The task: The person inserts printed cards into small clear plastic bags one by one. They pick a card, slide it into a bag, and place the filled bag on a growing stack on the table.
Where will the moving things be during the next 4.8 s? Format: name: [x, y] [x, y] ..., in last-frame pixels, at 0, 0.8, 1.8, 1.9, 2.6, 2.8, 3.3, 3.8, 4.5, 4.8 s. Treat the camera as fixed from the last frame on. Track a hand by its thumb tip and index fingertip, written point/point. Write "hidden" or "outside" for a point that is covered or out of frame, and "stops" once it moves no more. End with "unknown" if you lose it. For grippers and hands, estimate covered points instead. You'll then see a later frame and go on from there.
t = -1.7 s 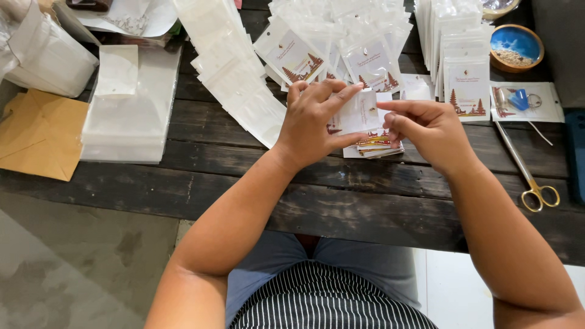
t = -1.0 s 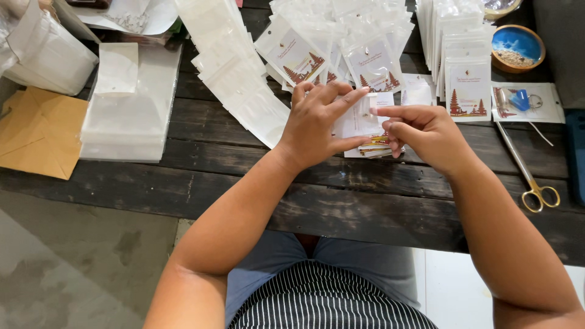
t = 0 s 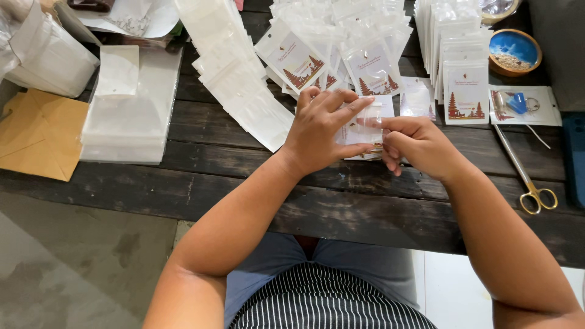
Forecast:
clear plastic bag with printed card inside: [358, 125] [361, 112] [320, 47] stops
small clear plastic bag: [266, 121] [266, 121] [266, 121] [279, 125] [272, 116] [296, 123] [296, 136] [366, 110] [375, 84] [361, 97]
left hand: [374, 148]/[372, 98] [369, 135]/[364, 85] [316, 89]/[297, 56] [290, 87]/[253, 56] [254, 89]/[259, 76] [300, 86]/[310, 87] [355, 130]/[387, 111] [378, 141]/[368, 81] [386, 138]/[371, 101] [379, 133]/[360, 130]
right hand: [386, 139]/[363, 126] [387, 120]/[377, 116] [407, 100]/[405, 95] [405, 100]/[402, 99] [403, 105]/[401, 103] [396, 109]/[391, 106] [368, 134]/[369, 128] [378, 122]/[377, 124] [383, 114]/[391, 118] [369, 123]/[375, 123]

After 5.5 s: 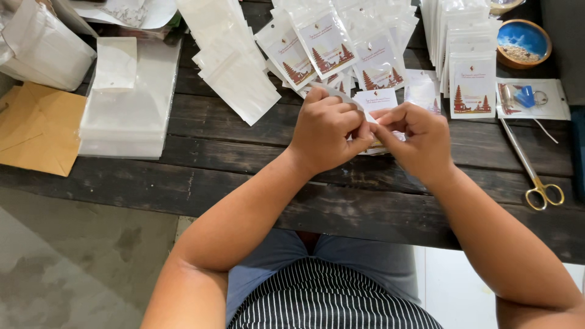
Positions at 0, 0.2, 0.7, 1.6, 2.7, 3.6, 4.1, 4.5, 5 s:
small clear plastic bag: [346, 101] [360, 112] [367, 117] [364, 121] [344, 103] [344, 103] [344, 102] [345, 102] [357, 114]
printed temple card: [377, 103] [377, 103] hidden hidden [383, 113] [387, 106] [386, 109] [390, 100] [384, 95]
left hand: [367, 120]/[350, 135] [364, 124]/[352, 136] [374, 144]/[383, 80] [374, 151]/[379, 98] [363, 122]/[348, 78] [366, 121]/[349, 82] [365, 122]/[348, 81] [366, 123]/[348, 83] [375, 133]/[367, 104]
right hand: [372, 125]/[380, 124] [375, 124]/[384, 127] [385, 115]/[399, 111] [364, 134]/[387, 135] [389, 126]/[405, 101] [397, 119]/[408, 78] [396, 120]/[409, 91] [404, 100]/[415, 93] [399, 120]/[416, 90]

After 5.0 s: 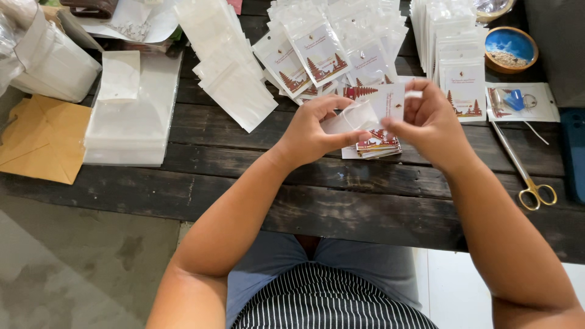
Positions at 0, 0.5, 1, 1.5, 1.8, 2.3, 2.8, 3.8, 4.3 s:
small clear plastic bag: [349, 120] [349, 122] [333, 103] [334, 108] [332, 101] [336, 108] [340, 112] [349, 111] [349, 109]
printed temple card: [377, 101] [377, 108] [397, 86] [385, 95] [387, 96] [377, 103] [370, 110] [356, 109] [351, 110]
left hand: [367, 137]/[359, 110] [365, 140]/[358, 115] [357, 122]/[339, 83] [360, 131]/[343, 85] [358, 120]/[336, 76] [359, 131]/[344, 80] [359, 134]/[351, 89] [363, 135]/[350, 87] [362, 132]/[349, 82]
right hand: [392, 124]/[406, 96] [370, 136]/[376, 111] [391, 115]/[422, 60] [387, 115]/[401, 80] [390, 114]/[400, 86] [382, 117]/[388, 94] [376, 122]/[380, 101] [371, 133]/[381, 92] [378, 126]/[381, 101]

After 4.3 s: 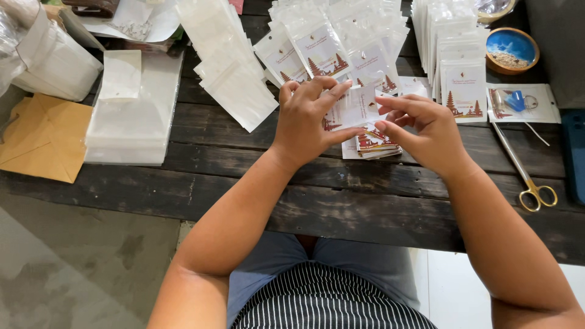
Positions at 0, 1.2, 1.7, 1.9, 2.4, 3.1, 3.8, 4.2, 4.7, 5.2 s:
small clear plastic bag: [349, 109] [349, 118] [352, 120] [353, 121] [354, 109] [294, 43] [297, 52] stops
printed temple card: [352, 110] [349, 118] [350, 120] [351, 122] [347, 111] [304, 45] [303, 52] stops
small clear plastic bag: hidden hidden hidden hidden hidden [222, 72] [220, 70] [246, 52] [356, 121] [352, 86]
left hand: [362, 132]/[350, 82] [367, 140]/[361, 93] [370, 142]/[365, 96] [371, 142]/[365, 94] [371, 136]/[356, 80] [310, 75]/[306, 66] [216, 95]/[188, 59] [230, 48]/[232, 31] [350, 109]/[375, 101] [381, 126]/[361, 117]
right hand: [379, 126]/[381, 101] [370, 144]/[363, 118] [368, 149]/[362, 123] [370, 144]/[362, 121] [378, 123]/[367, 116] [401, 101]/[405, 81] [396, 102]/[393, 89] [391, 107]/[386, 102] [367, 128]/[368, 117] [372, 124]/[378, 124]

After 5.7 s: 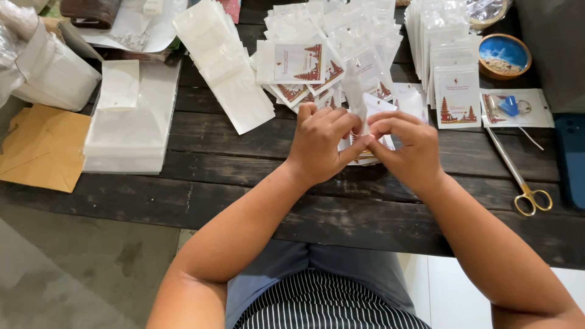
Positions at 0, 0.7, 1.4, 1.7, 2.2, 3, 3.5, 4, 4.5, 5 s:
small clear plastic bag: [355, 99] [353, 101] [341, 118] [363, 123] [354, 128] [352, 144] [351, 137] [356, 149] [340, 120] [347, 123]
printed temple card: [377, 108] [377, 108] [377, 108] [377, 108] [377, 108] [377, 108] [377, 108] [377, 108] [367, 121] [381, 104]
left hand: [374, 140]/[356, 133] [366, 133]/[365, 136] [360, 137]/[346, 149] [376, 145]/[362, 118] [363, 156]/[363, 97] [363, 168]/[366, 115] [364, 157]/[362, 107] [369, 170]/[372, 119] [361, 137]/[343, 96] [366, 148]/[350, 101]
right hand: [363, 133]/[368, 137] [360, 144]/[369, 134] [371, 133]/[371, 125] [378, 124]/[383, 127] [368, 129]/[373, 124] [363, 153]/[360, 143] [366, 143]/[369, 131] [373, 151]/[372, 158] [379, 123]/[391, 99] [400, 103]/[412, 100]

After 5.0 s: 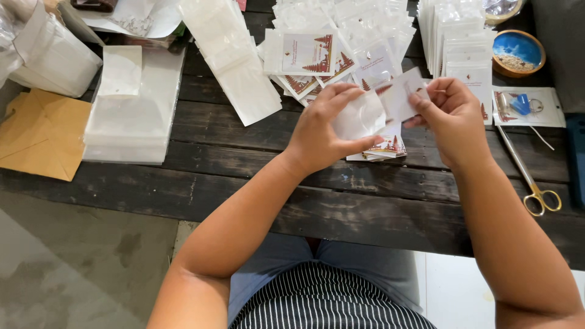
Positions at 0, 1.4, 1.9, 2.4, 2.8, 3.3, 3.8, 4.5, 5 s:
small clear plastic bag: [359, 116] [345, 110] [347, 112] [347, 111] [349, 115] [350, 118] [353, 122] [349, 110] [358, 114]
printed temple card: [400, 96] [386, 100] [380, 111] [383, 107] [382, 114] [378, 116] [373, 117] [377, 105] [361, 112]
left hand: [378, 142]/[362, 94] [367, 133]/[351, 83] [366, 136]/[355, 87] [366, 131]/[357, 87] [369, 135]/[361, 91] [366, 141]/[362, 91] [365, 145]/[367, 97] [369, 133]/[357, 86] [373, 139]/[363, 90]
right hand: [413, 97]/[426, 95] [390, 120]/[398, 83] [389, 126]/[385, 98] [390, 122]/[385, 101] [389, 126]/[384, 109] [383, 130]/[380, 111] [379, 129]/[376, 112] [406, 103]/[406, 92] [394, 114]/[384, 107]

